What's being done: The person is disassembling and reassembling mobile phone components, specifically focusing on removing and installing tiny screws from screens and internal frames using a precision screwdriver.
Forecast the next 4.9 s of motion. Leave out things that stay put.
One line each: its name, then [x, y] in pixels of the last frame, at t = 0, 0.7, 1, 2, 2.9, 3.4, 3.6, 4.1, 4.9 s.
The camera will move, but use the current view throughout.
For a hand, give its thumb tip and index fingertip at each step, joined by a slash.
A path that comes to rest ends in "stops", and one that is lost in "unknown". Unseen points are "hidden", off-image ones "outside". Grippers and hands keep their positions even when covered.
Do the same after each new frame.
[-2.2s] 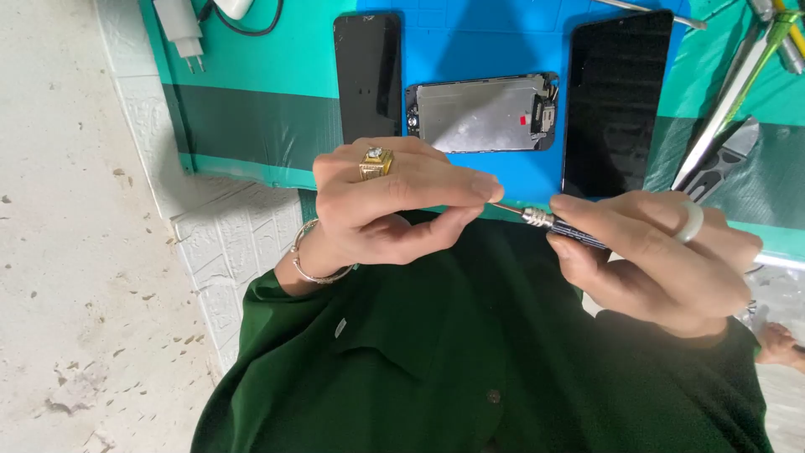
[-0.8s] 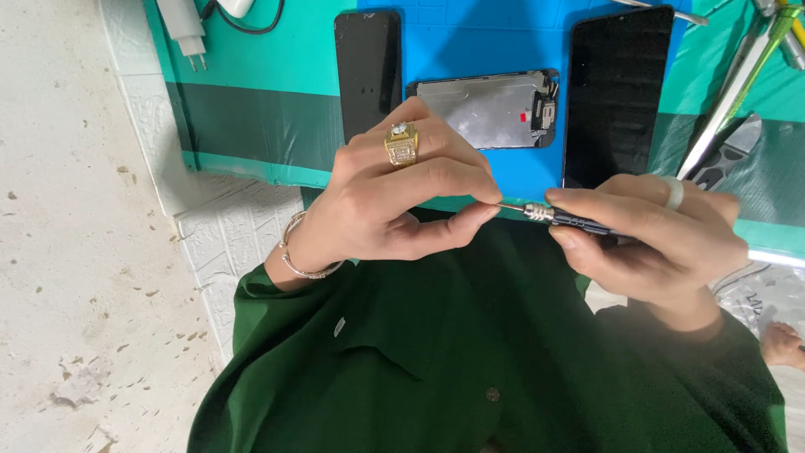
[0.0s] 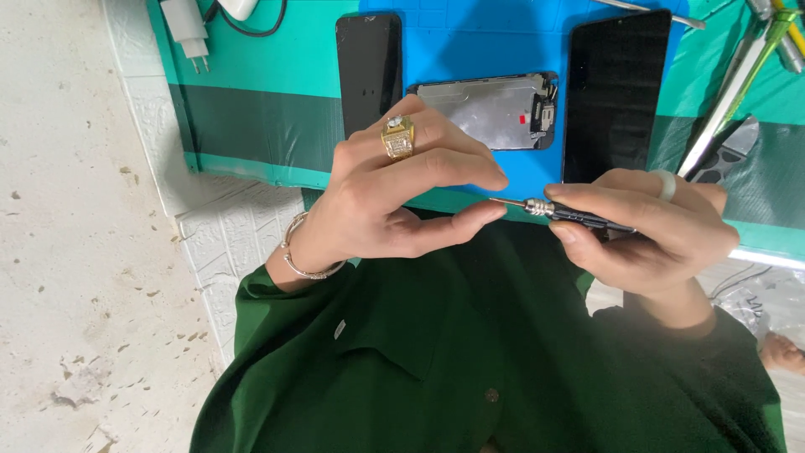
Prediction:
black precision screwdriver: [569, 215] [643, 181] [645, 182] [618, 190] [530, 204] [533, 214] [530, 221] [527, 234] [524, 221]
phone screen assembly with silver backplate: [483, 115] [482, 120] [490, 105] [423, 117] [429, 187] [423, 196] [419, 200] stops
left hand: [507, 204]/[495, 182] [475, 153]/[454, 88] [478, 120]/[475, 98] [424, 133]/[404, 125] [418, 175]/[445, 178] [421, 182]/[450, 187] [420, 189]/[447, 191] [420, 194]/[447, 196] [435, 189]/[450, 195]
right hand: [551, 221]/[559, 185] [624, 181]/[633, 154] [626, 182]/[634, 156] [600, 194]/[607, 165] [539, 222]/[517, 196] [545, 232]/[521, 220] [542, 229]/[516, 223] [552, 222]/[561, 183] [545, 248]/[510, 232]

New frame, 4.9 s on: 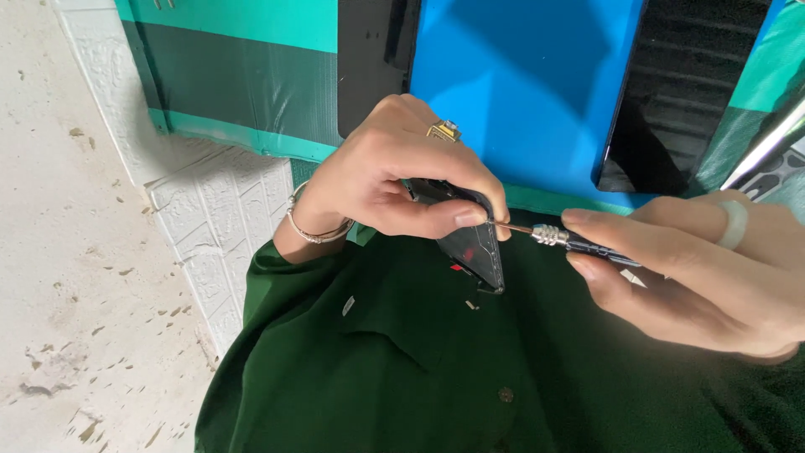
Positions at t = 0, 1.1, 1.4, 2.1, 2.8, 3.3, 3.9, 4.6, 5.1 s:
black precision screwdriver: [582, 244] [589, 239] [601, 241] [603, 236] [659, 174] [733, 82] [768, 150] [703, 179] [685, 166]
phone screen assembly with silver backplate: [467, 237] [466, 232] [467, 233] [472, 227] [479, 201] [522, 159] [580, 195] [573, 207] [581, 194]
left hand: [489, 212]/[505, 217] [493, 207]/[514, 218] [496, 206]/[514, 216] [500, 204]/[522, 211] [538, 156]/[543, 166] [601, 83]/[602, 109] [640, 130]/[646, 150] [625, 152]/[635, 167] [622, 147]/[637, 161]
right hand: [601, 275]/[569, 260] [598, 277]/[585, 207] [590, 268]/[592, 205] [607, 279]/[586, 198] [620, 197]/[613, 140] [692, 85]/[673, 71] [710, 183]/[698, 112] [673, 213]/[668, 140] [696, 163]/[659, 165]

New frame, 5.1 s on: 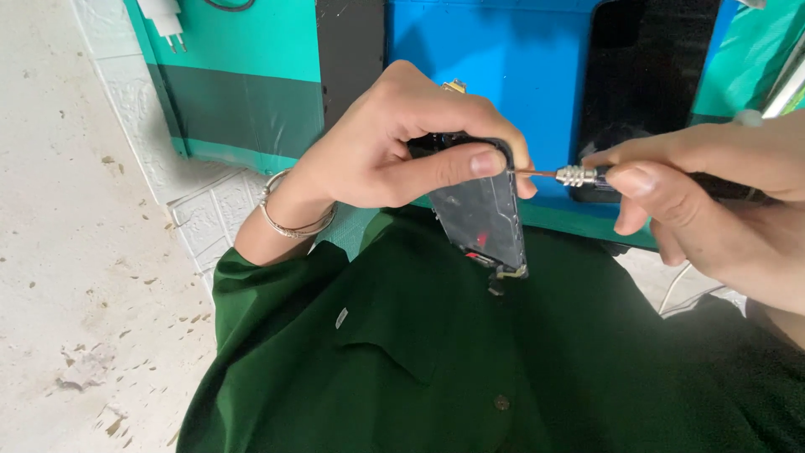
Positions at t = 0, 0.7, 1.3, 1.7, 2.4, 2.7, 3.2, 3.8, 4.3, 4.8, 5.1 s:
black precision screwdriver: [610, 177] [610, 188] [628, 165] [630, 158] [633, 149] [626, 161] [638, 166] [625, 175] [615, 132] [626, 90] [632, 92]
phone screen assembly with silver backplate: [475, 206] [458, 205] [458, 193] [456, 185] [452, 194] [454, 199] [454, 216] [483, 197] [459, 142] [512, 127] [511, 139]
left hand: [498, 163]/[530, 175] [495, 167]/[519, 178] [499, 149]/[517, 162] [501, 140]/[518, 160] [474, 108]/[527, 135] [480, 171]/[519, 128] [496, 191]/[518, 151] [505, 202]/[536, 143] [499, 164]/[490, 91] [504, 111]/[472, 80] [510, 124]/[483, 66]
right hand: [613, 174]/[593, 177] [593, 222]/[587, 150] [585, 198]/[569, 142] [582, 180]/[582, 126] [587, 177]/[578, 130] [584, 177]/[574, 141] [611, 207]/[581, 150] [610, 210]/[576, 158] [579, 142]/[587, 118] [563, 81]/[578, 98] [568, 89]/[586, 114]

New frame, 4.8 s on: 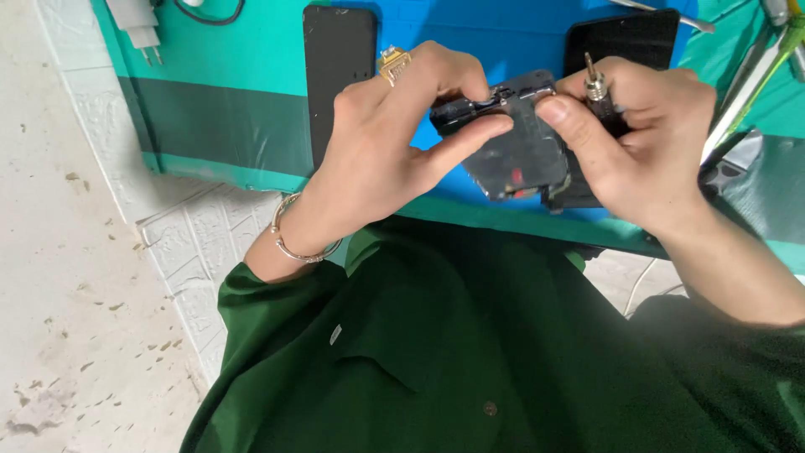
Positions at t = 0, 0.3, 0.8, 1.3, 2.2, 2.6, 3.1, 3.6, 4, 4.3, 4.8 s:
black precision screwdriver: [604, 104] [611, 107] [612, 137] [611, 173] [589, 171] [570, 172] [570, 173] [555, 170] [593, 110] [629, 61] [632, 57]
phone screen assembly with silver backplate: [506, 138] [507, 149] [503, 145] [514, 163] [464, 173] [443, 186] [441, 184] [426, 177] [428, 138] [433, 127] [434, 126]
left hand: [504, 123]/[474, 94] [510, 134]/[488, 81] [512, 137]/[508, 122] [531, 157]/[534, 145] [470, 146]/[487, 136] [467, 152]/[473, 151] [468, 148]/[470, 150] [465, 149]/[459, 147] [442, 94]/[430, 61] [452, 65]/[427, 44] outside
right hand: [548, 96]/[560, 112] [555, 103]/[569, 126] [561, 135]/[563, 121] [553, 152]/[552, 153] [556, 196]/[566, 154] [544, 196]/[556, 148] [547, 192]/[557, 149] [543, 176]/[550, 144] [564, 112]/[575, 89] [596, 68]/[618, 30] [603, 56]/[618, 27]

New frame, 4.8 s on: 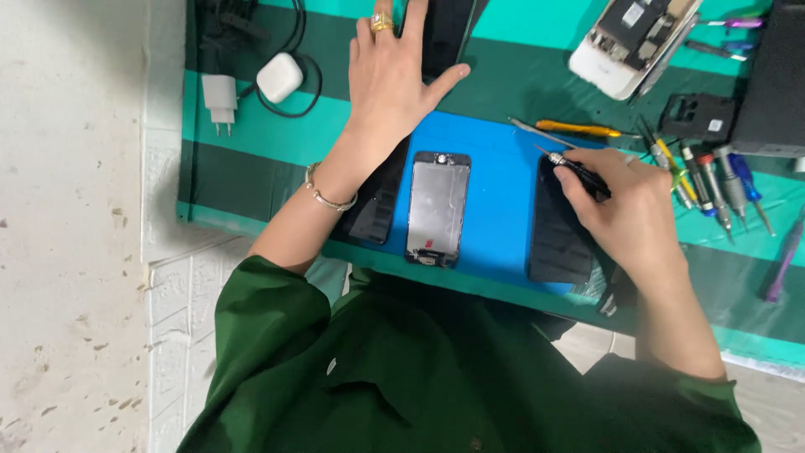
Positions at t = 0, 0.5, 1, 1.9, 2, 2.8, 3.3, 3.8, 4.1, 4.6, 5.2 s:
black precision screwdriver: [579, 172] [580, 162] [595, 143] [528, 164] [527, 165] [545, 162] [562, 180] [556, 178] [554, 179] [542, 180] [541, 188]
left hand: [465, 61]/outside outside [467, 92]/[442, 101] [449, 111]/[443, 116] [447, 115]/[446, 120] [466, 136]/[461, 135] [496, 132]/[515, 109] [496, 135]/[512, 119] [497, 142]/[515, 126] stops
right hand: [562, 170]/[569, 155] [563, 160]/[568, 149] [579, 140]/[580, 128] [518, 168]/[523, 152] [515, 169]/[523, 154] [533, 169]/[546, 149] [548, 184]/[560, 164] [546, 188]/[557, 163] [543, 190]/[556, 164] [540, 197]/[550, 168] [541, 202]/[549, 173]

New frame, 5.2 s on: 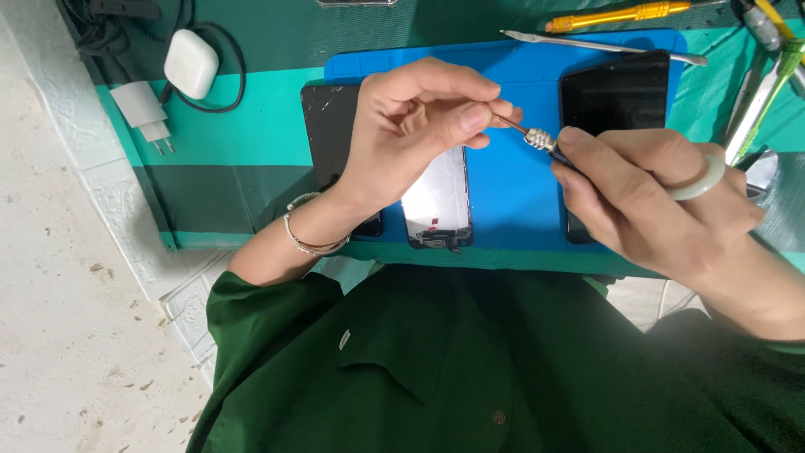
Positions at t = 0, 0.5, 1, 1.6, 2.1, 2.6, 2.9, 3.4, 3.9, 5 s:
black precision screwdriver: [561, 157] [566, 163] [577, 168] [575, 173] [589, 168] [591, 171] [592, 173] [583, 146] [613, 174] [593, 218]
phone screen assembly with silver backplate: [436, 176] [436, 176] [436, 176] [436, 176] [436, 176] [436, 176] [436, 176] [436, 176] [425, 181] [439, 203]
left hand: [480, 121]/[494, 95] [481, 133]/[499, 104] [492, 138]/[498, 120] [495, 146]/[493, 138] [499, 149]/[495, 146] [503, 170]/[492, 156] [503, 181]/[495, 152] [454, 187]/[432, 89] [451, 204]/[424, 140] [479, 223]/[467, 209]
right hand: [564, 176]/[571, 134] [569, 184]/[575, 137] [568, 187]/[577, 144] [566, 189]/[574, 153] [568, 182]/[568, 144] [566, 183]/[562, 148] [568, 182]/[564, 146] [569, 164]/[559, 122] [591, 185]/[571, 149] [589, 245]/[565, 194]

